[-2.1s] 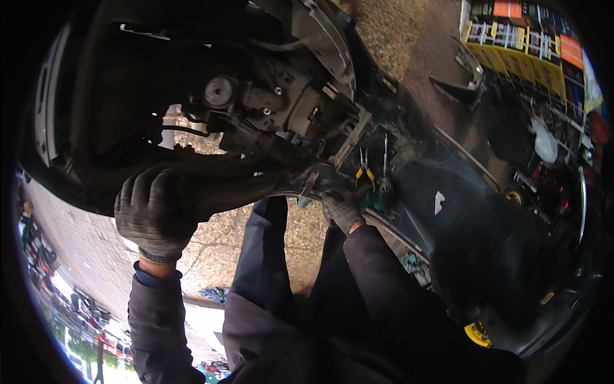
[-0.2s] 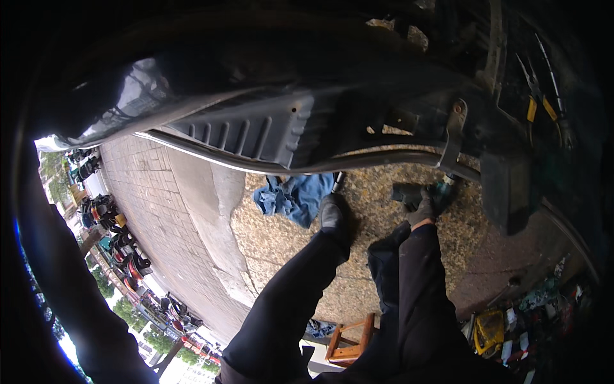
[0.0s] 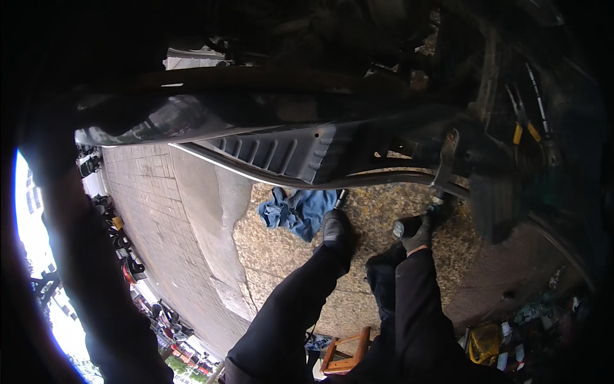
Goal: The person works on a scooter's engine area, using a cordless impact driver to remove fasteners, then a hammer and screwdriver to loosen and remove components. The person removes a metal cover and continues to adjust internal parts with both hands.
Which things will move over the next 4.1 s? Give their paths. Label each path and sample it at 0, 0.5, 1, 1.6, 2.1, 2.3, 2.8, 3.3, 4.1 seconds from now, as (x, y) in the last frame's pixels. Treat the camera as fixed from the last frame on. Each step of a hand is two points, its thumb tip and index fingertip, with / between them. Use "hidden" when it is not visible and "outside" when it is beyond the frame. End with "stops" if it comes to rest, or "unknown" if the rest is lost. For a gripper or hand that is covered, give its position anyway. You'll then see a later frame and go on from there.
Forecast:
teal cordless drill: (422, 219) (498, 363) hidden outside outside outside outside outside outside
right hand: (424, 215)/(416, 217) outside/(458, 366) outside outside outside outside outside outside outside

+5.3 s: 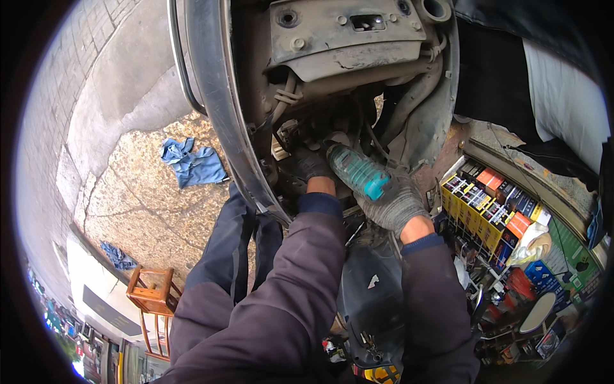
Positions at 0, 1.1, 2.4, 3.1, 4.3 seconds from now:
left hand: (295, 137)/(302, 126) (294, 138)/(301, 128) (306, 141)/(311, 134) (315, 143)/(314, 136) (307, 143)/(313, 136)
right hand: (362, 189)/(365, 179) (360, 200)/(359, 185) (383, 167)/(359, 166) (364, 178)/(360, 175) (355, 193)/(364, 169)

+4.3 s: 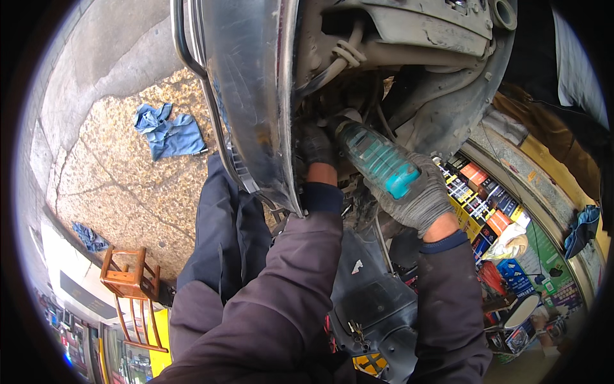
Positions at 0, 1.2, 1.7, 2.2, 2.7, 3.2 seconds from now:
teal cordless drill: (377, 158) (382, 157) (381, 166) (381, 209) (373, 233) (338, 247)
left hand: (300, 117)/(307, 110) (305, 124)/(310, 119) (311, 121)/(314, 118) (300, 113)/(303, 111) (294, 108)/(289, 102) (334, 163)/(332, 161)
right hand: (369, 183)/(377, 155) (377, 187)/(385, 154) (369, 191)/(372, 166) (364, 230)/(368, 214) (363, 246)/(370, 230) (350, 242)/(340, 238)

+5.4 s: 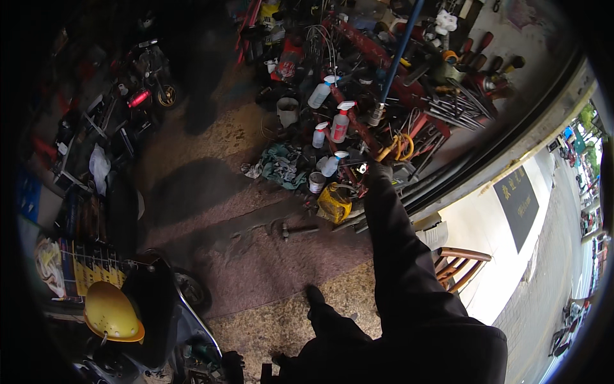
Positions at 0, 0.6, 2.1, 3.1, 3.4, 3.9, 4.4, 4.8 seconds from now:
yellow air blow gun: (386, 152) (349, 115) outside outside outside stops
blue air hose: (401, 50) (401, 50) hidden hidden outside stops
left hand: (243, 349)/(242, 348) (234, 303)/(232, 300) outside outside outside outside outside outside
right hand: (367, 158)/(373, 158) (339, 129)/(340, 129) outside outside outside outside stops

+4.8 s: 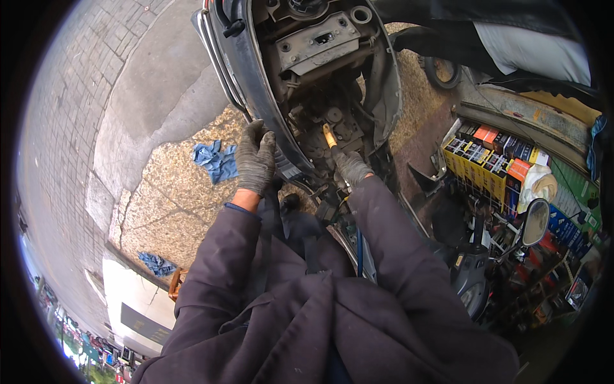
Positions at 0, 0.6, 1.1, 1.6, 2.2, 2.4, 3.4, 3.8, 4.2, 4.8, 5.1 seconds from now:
yellow air blow gun: (329, 135) (329, 141) (318, 147) (332, 141) (332, 137) (335, 134) (330, 152) (332, 159) (345, 203) (304, 263) (274, 238)
blue air hose: (360, 252) (361, 259) (355, 256) (360, 259) (364, 254) (363, 253) (362, 261) (355, 266) (339, 273) (307, 302) (287, 307)
left hand: (269, 136)/(262, 123) (250, 149)/(243, 139) (238, 162)/(233, 152) (251, 155)/(244, 145) (239, 167)/(232, 159) (237, 169)/(230, 161) (240, 158)/(234, 150) (244, 168)/(238, 159) (280, 190)/(273, 179) (320, 232)/(316, 229) (293, 220)/(287, 224)
right hand: (332, 147)/(332, 161) (332, 152)/(331, 166) (322, 157)/(322, 170) (334, 154)/(335, 163) (335, 151)/(338, 163) (339, 146)/(342, 159) (335, 162)/(335, 170) (333, 174)/(334, 174) (327, 230)/(330, 221) (300, 309)/(303, 307) (296, 337)/(296, 338)

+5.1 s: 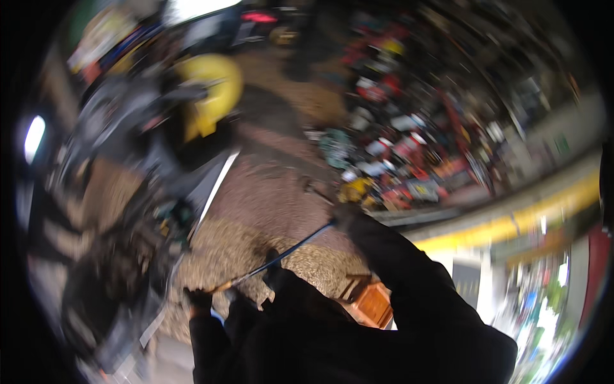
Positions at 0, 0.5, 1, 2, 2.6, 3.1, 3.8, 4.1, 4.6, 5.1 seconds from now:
yellow air blow gun: (217, 288) hidden hidden (320, 236) (353, 232) hidden hidden hidden (437, 133) (441, 125)
blue air hose: (286, 252) (434, 199) (403, 146) (446, 212) (438, 170) (472, 152) (454, 115) (466, 128) (494, 133) (494, 127)
left hand: (188, 282)/(198, 282) (357, 240)/(350, 225) (361, 231)/(357, 234) (249, 234)/(246, 236) (328, 197)/(324, 202) (445, 169)/(441, 166) (400, 155)/(397, 147) (403, 157)/(402, 151) (429, 137)/(428, 128) (432, 128)/(432, 120)
right hand: (331, 222)/(335, 221) (307, 256)/(306, 254) (456, 190)/(457, 189) (380, 232)/(385, 237) (408, 176)/(406, 168) (434, 180)/(450, 170) (501, 104)/(503, 103) (492, 105)/(499, 102) (452, 138)/(452, 129) (452, 130)/(450, 124)

